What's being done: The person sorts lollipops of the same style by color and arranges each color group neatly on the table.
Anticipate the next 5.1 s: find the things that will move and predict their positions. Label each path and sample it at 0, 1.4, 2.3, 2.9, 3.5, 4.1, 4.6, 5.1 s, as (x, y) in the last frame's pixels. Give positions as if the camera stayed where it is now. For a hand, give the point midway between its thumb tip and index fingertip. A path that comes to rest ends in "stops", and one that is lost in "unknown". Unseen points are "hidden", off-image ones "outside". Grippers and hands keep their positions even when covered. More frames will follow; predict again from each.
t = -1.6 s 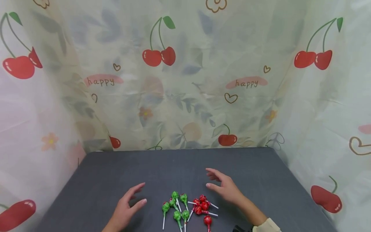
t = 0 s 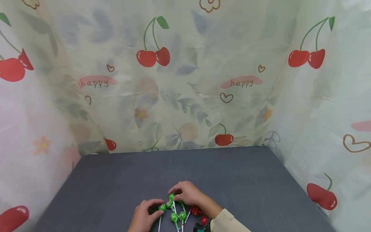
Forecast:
green lollipop: (162, 211) (139, 180) stops
green lollipop: (172, 200) (173, 200) (173, 200) (173, 200) (174, 195) (167, 182) (160, 176) (151, 182)
left hand: (165, 203) (142, 174) stops
right hand: (172, 194) (172, 194) (172, 194) (173, 194) (174, 189) (166, 176) (161, 170) (154, 175)

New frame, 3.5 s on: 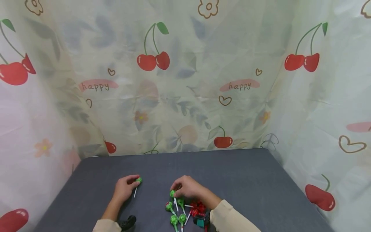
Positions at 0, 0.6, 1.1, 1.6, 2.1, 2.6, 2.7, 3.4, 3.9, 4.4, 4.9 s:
green lollipop: (174, 197) (167, 184) (159, 178) (151, 184) (147, 186) stops
right hand: (174, 191) (166, 178) (160, 172) (153, 177) (149, 178) (148, 179) (148, 179) (150, 179) (155, 178) (162, 184) (165, 195)

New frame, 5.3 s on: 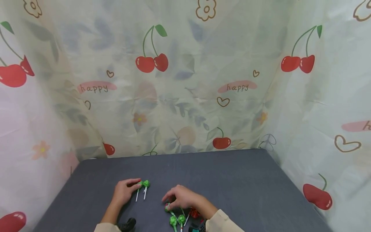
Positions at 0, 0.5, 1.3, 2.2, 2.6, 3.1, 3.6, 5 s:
green lollipop: (170, 209) (169, 210) (168, 198) (158, 186) (155, 186) stops
right hand: (166, 202) (167, 204) (165, 192) (159, 180) (156, 179) (154, 180) (154, 180) (165, 179)

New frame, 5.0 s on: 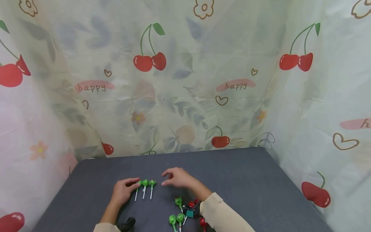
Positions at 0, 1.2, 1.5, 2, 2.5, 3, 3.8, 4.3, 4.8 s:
green lollipop: (180, 205) (180, 204) (180, 204) (176, 195) (169, 183) (162, 183) (159, 186) stops
right hand: (163, 178) (178, 199) (178, 198) (175, 190) (168, 178) (162, 178) stops

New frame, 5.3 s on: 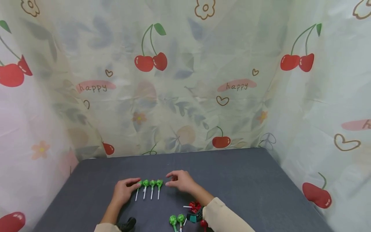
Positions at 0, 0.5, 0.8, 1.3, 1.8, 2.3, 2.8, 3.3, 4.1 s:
green lollipop: (174, 224) (174, 224) (174, 224) (174, 223) (174, 222) (172, 210) (169, 194) (168, 186) (166, 185)
right hand: (167, 178) (170, 196) (171, 206) (171, 215) (171, 217) (170, 204) (167, 188) (167, 180) (167, 180)

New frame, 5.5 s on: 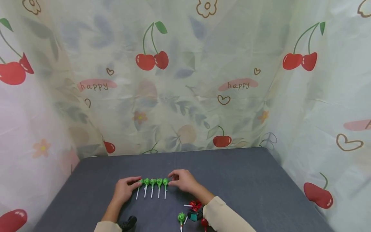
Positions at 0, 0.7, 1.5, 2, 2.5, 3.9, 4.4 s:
green lollipop: (181, 220) (181, 220) (181, 221) (181, 216) (179, 200) (174, 183) (172, 184)
right hand: (169, 179) (174, 199) (181, 213) (180, 209) (179, 193) (174, 177) (172, 179)

